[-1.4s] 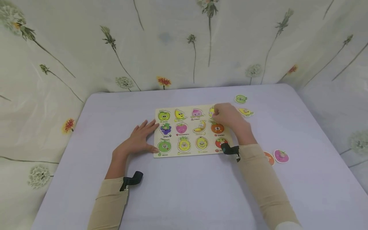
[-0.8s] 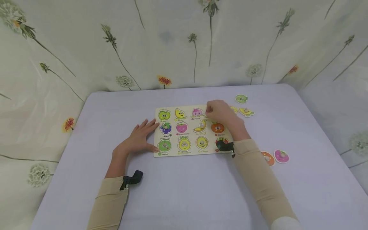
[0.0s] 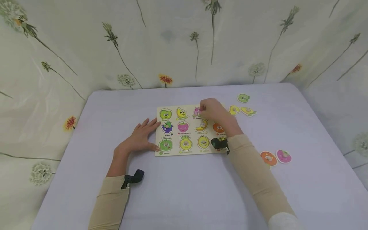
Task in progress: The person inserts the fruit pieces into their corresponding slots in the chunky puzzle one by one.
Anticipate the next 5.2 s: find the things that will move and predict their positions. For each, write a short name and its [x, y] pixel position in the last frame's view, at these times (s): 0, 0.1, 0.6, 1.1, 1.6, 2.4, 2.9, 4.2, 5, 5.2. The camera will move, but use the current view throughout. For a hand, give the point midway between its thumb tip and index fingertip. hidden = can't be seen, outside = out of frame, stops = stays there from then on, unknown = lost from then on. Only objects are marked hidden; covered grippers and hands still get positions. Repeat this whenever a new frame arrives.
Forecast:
right hand: [207, 112] [206, 112] [203, 112] [203, 112] [203, 112] [209, 113] [216, 115] [235, 123] [247, 131] [250, 133]

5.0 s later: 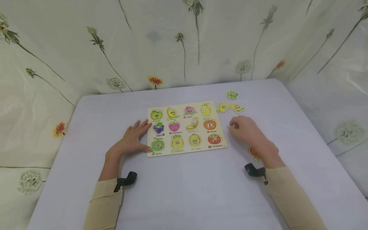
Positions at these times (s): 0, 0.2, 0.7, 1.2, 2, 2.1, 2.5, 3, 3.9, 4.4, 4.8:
orange fruit puzzle piece: [255, 153] [255, 153] [255, 153] [255, 153] [257, 152] [257, 152] [257, 152] [255, 150] [242, 141] [235, 138] [231, 136]
right hand: [236, 127] [239, 129] [245, 135] [255, 141] [260, 151] [260, 151] [261, 152] [260, 149] [249, 142] [240, 138] [235, 136]

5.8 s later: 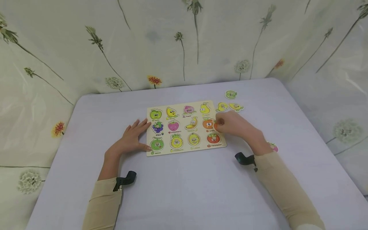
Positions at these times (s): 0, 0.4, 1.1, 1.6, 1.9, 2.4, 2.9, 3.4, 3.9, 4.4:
orange fruit puzzle piece: [219, 126] [214, 125] [209, 124] stops
right hand: [224, 127] [220, 125] [214, 124] [214, 124] [214, 123] [215, 124] [220, 125] [230, 127] [240, 129] [247, 132]

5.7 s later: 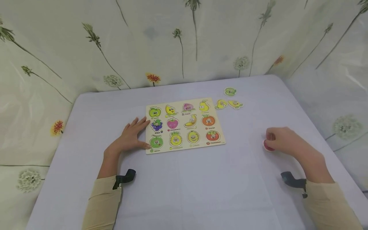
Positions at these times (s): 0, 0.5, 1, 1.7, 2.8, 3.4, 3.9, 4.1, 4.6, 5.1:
pink strawberry puzzle piece: [269, 145] [269, 144] [262, 141] [245, 134] [220, 127] [209, 124] [202, 123] [200, 122] [191, 123] [183, 122]
right hand: [271, 141] [272, 144] [265, 141] [251, 135] [226, 128] [218, 125] [210, 125] [207, 124] [198, 124] [190, 122]

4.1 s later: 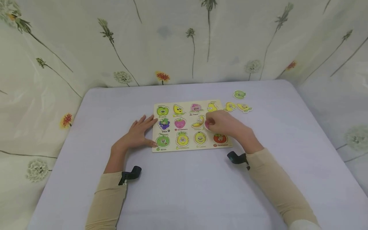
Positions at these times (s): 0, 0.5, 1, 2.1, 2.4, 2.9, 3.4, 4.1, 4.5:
pink strawberry puzzle piece: [209, 124] [200, 124] [192, 123] [182, 123] stops
right hand: [215, 126] [207, 125] [199, 123] [189, 124] [187, 123] [185, 122] [185, 123] [186, 123] [192, 120]

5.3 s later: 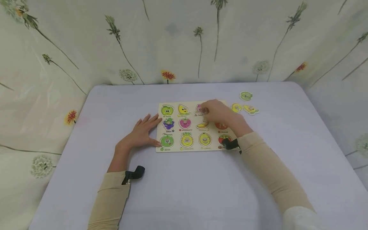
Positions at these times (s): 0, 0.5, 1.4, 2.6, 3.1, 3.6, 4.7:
yellow pear puzzle piece: [236, 108] [236, 108] [236, 108] [236, 108] [233, 106] [230, 105] [223, 107]
right hand: [209, 114] [224, 107] [237, 106] [240, 107] [239, 107] [236, 106] [229, 108]

